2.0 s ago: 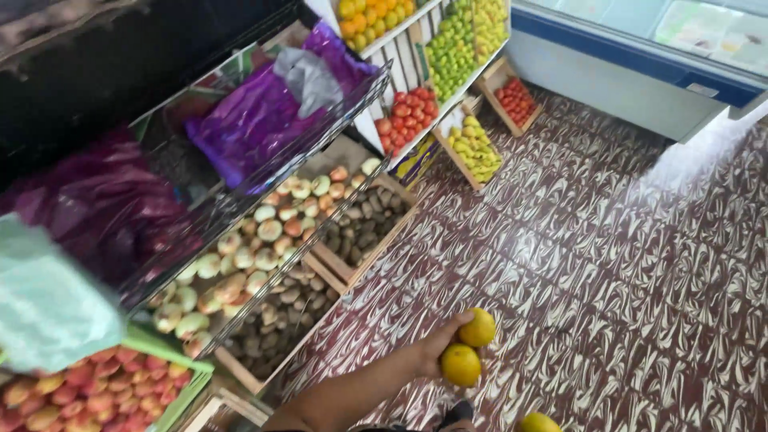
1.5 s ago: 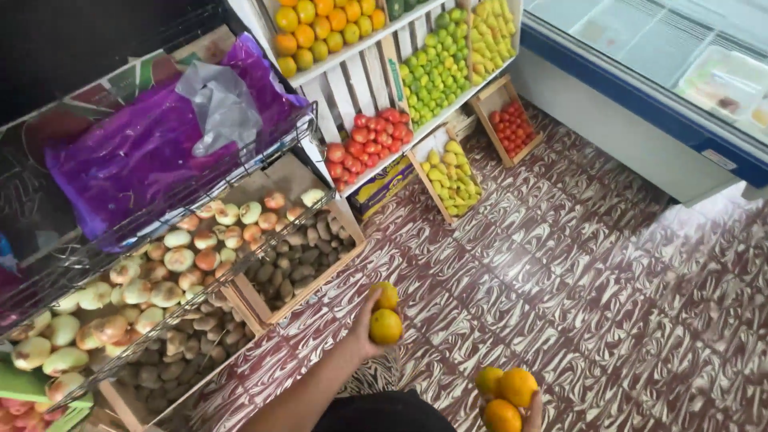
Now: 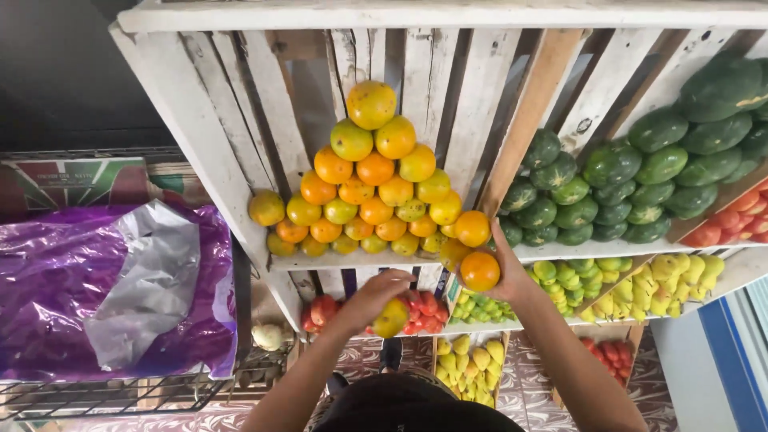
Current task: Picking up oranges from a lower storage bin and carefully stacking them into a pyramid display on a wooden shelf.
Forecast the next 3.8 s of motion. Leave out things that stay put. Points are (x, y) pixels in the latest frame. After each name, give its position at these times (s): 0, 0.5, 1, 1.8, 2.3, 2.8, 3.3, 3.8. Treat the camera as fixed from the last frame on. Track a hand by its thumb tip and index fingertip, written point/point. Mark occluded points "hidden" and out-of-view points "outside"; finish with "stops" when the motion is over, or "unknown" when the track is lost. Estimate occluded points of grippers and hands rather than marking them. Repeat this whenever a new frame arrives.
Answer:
yellow orange: (390, 317) (449, 204) (424, 211) stops
golden orange: (473, 228) (481, 212) (477, 209) (468, 185) (453, 164) stops
deep-colored orange: (479, 271) (493, 271) (502, 296) (480, 241) (457, 195) (458, 194) (458, 192) hidden
small yellowish orange: (455, 254) (475, 248) (482, 260) (281, 186) (281, 189) (284, 195) (276, 196) hidden
large yellow orange: (371, 104) (371, 104) (371, 104) (371, 104) (371, 104) (371, 104) (373, 99) (296, 163)
left hand: (401, 284)/(411, 278) (470, 247)/(466, 206) (470, 231)/(476, 201) (290, 188)/(269, 164) (292, 199)/(269, 174) (308, 187)/(292, 163) (390, 111)/(378, 71) (319, 173)/(295, 140)
right hand: (496, 218)/(458, 237) (490, 229)/(468, 231) (493, 261)/(480, 248) (491, 226)/(481, 219) (436, 174)/(449, 143) (438, 177)/(465, 135) (447, 177)/(463, 142) (434, 180)/(463, 143)

